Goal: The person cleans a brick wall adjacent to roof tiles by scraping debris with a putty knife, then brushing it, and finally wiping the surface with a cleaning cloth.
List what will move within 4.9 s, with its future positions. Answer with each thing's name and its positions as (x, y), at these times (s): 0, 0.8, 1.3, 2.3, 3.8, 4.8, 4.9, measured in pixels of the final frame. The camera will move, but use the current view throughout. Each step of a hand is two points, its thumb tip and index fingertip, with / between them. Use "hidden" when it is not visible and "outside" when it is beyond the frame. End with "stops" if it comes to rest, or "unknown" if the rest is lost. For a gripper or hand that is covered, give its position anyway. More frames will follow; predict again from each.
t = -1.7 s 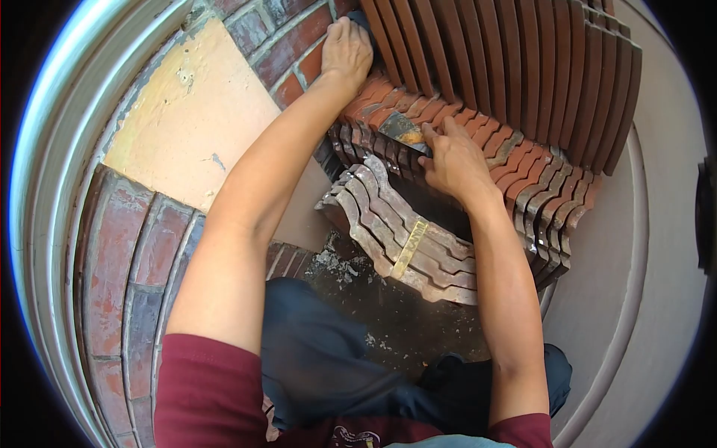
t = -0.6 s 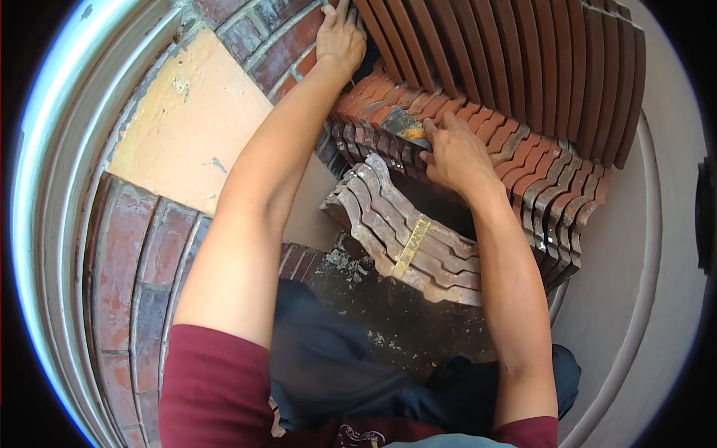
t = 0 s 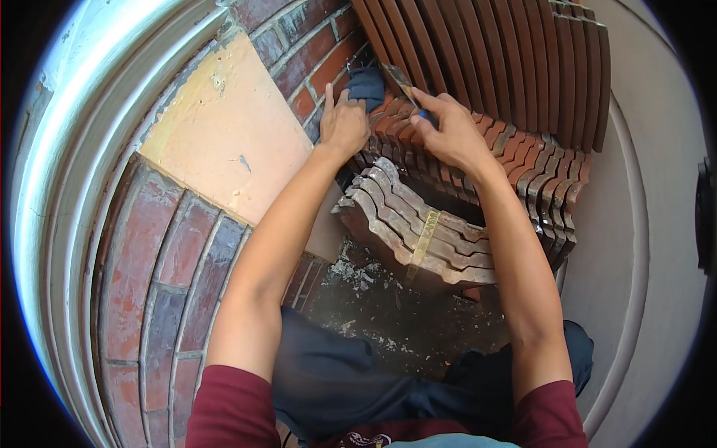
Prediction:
putty knife with blue handle: (413, 100) (350, 58) hidden hidden (433, 113) stops
dark blue cleaning cloth: (363, 88) (357, 110) (354, 99) hidden (356, 40) stops
left hand: (366, 112)/(358, 109) (390, 135)/(372, 100) (387, 132)/(373, 101) (388, 131)/(373, 97) (362, 56)/(357, 41) (358, 61)/(354, 39) (366, 56)/(362, 36)
right hand: (417, 118)/(415, 91) (341, 70)/(344, 70) (341, 65)/(348, 61) (343, 69)/(350, 62) (450, 145)/(435, 110) stops

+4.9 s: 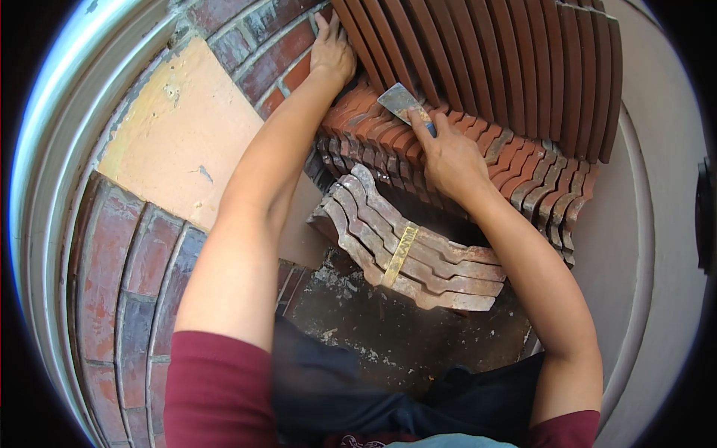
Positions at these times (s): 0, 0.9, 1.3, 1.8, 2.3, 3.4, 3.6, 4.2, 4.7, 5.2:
putty knife with blue handle: (417, 116) (415, 116) (418, 116) (418, 118) (365, 95) (334, 86) (334, 88) (332, 87) (336, 78) (334, 76)
dark blue cleaning cloth: (340, 39) (348, 56) (331, 88) (337, 90) (337, 107) (317, 114) stops
left hand: (349, 53)/(347, 31) (348, 73)/(343, 57) (332, 106)/(323, 93) (333, 105)/(329, 99) (361, 149)/(346, 111) (358, 155)/(347, 118) (359, 155)/(348, 117) (361, 155)/(347, 116) (361, 153)/(344, 117) (361, 154)/(342, 126)
right hand: (435, 153)/(418, 112) (430, 148)/(416, 113) (430, 148)/(418, 113) (428, 148)/(416, 114) (369, 121)/(368, 106) (328, 115)/(336, 111) (333, 112)/(338, 111) (325, 113)/(331, 111) (330, 100)/(333, 92) (329, 103)/(333, 98)

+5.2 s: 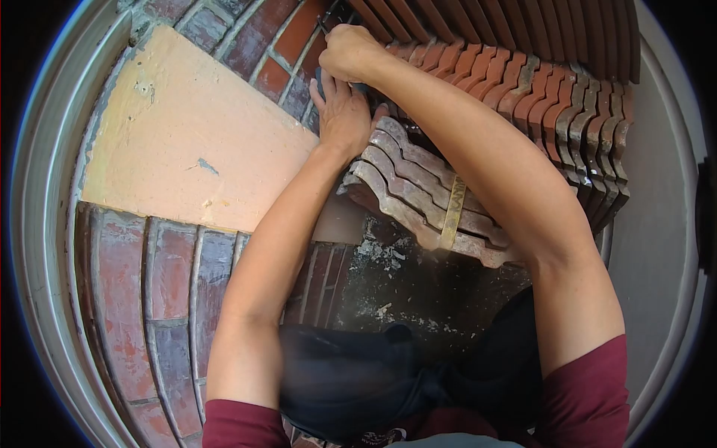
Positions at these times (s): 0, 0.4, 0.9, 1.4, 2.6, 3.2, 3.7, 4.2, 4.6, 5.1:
putty knife with blue handle: (329, 31) (331, 31) (329, 31) (397, 44) (414, 58) (386, 43) (331, 33) (339, 32) (334, 31) (331, 29)
dark blue cleaning cloth: (322, 78) (321, 77) (322, 80) (324, 47) (326, 16) (338, 70) (330, 84) (336, 74) stops
left hand: (380, 108)/(352, 84) (383, 106)/(353, 82) (379, 112)/(350, 81) (357, 83)/(333, 52) (333, 33)/(323, 17) (345, 108)/(343, 78) (346, 108)/(342, 82) (344, 108)/(341, 75) stops
right hand: (332, 60)/(335, 55) (333, 60)/(339, 57) (331, 64)/(334, 60) (424, 58)/(411, 43) (438, 77)/(425, 61) (407, 71)/(398, 58) (328, 60)/(337, 51) (344, 50)/(348, 41) (339, 43)/(343, 38) (335, 43)/(340, 40)

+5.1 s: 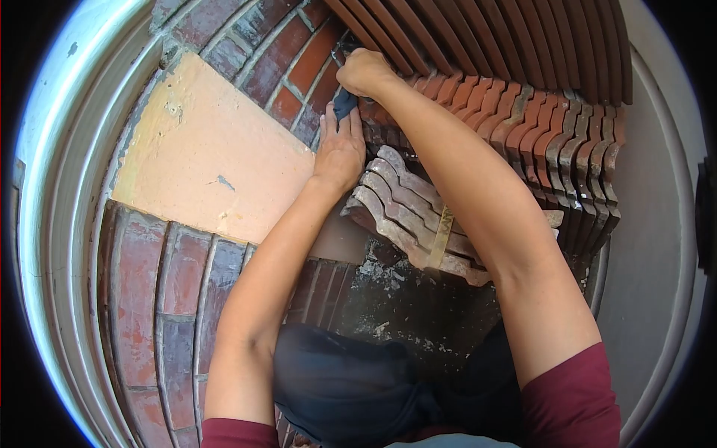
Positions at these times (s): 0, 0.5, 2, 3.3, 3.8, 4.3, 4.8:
putty knife with blue handle: (341, 60) (347, 57) (346, 65) (361, 88) (367, 90) (355, 77) (404, 87)
dark blue cleaning cloth: (344, 104) (343, 106) (342, 103) (344, 102) (344, 102) (344, 100) (345, 51)
left hand: (354, 137)/(349, 106) (352, 136)/(347, 105) (352, 135)/(349, 106) (356, 133)/(348, 105) (354, 134)/(347, 105) (350, 136)/(346, 105) (352, 61)/(342, 57)
right hand: (343, 75)/(349, 71) (344, 77)/(349, 73) (350, 90)/(357, 79) (356, 75)/(354, 89) (354, 78)/(357, 87) (365, 90)/(369, 98) (427, 100)/(410, 84)

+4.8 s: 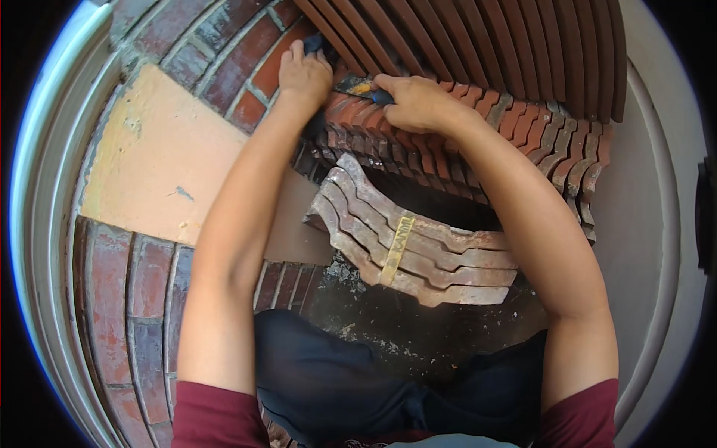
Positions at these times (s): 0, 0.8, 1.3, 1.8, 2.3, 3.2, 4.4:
putty knife with blue handle: (371, 92) (373, 94) (373, 93) (369, 92) (345, 88) (331, 82) (326, 77)
dark blue cleaning cloth: (317, 50) (317, 55) (316, 58) (304, 114) stops
left hand: (322, 61)/(314, 56) (322, 61)/(308, 65) (318, 67)/(311, 58) (306, 141)/(311, 108) (318, 150)/(318, 107) stops
right hand: (393, 107)/(378, 88) (399, 113)/(384, 93) (399, 115)/(383, 90) (392, 113)/(380, 89) (353, 117)/(362, 105) (343, 109)/(350, 93) (318, 85)/(327, 84)

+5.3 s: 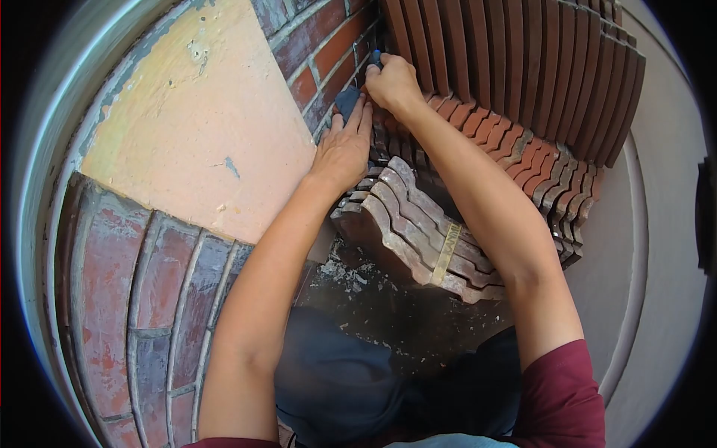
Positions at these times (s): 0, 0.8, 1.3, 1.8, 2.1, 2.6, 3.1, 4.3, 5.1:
putty knife with blue handle: (375, 60) (372, 66) (374, 62) (372, 64) (371, 79) (369, 68) (400, 83) (456, 112) (454, 116)
dark blue cleaning cloth: (347, 103) (347, 102) (347, 103) (347, 102) (347, 102) (347, 102) (347, 102) (352, 89) hidden
left hand: (353, 149)/(363, 101) (352, 149)/(363, 100) (354, 148)/(365, 102) (355, 150)/(364, 103) (356, 148)/(364, 107) (355, 150)/(365, 104) (352, 149)/(363, 103) (378, 56)/(385, 38) unknown
right hand: (373, 65)/(378, 62) (365, 72)/(372, 69) (367, 72)/(373, 67) (363, 75)/(370, 76) (365, 84)/(372, 82) (364, 78)/(372, 75) (412, 107)/(411, 92) (472, 142)/(479, 133) (471, 144)/(480, 137)

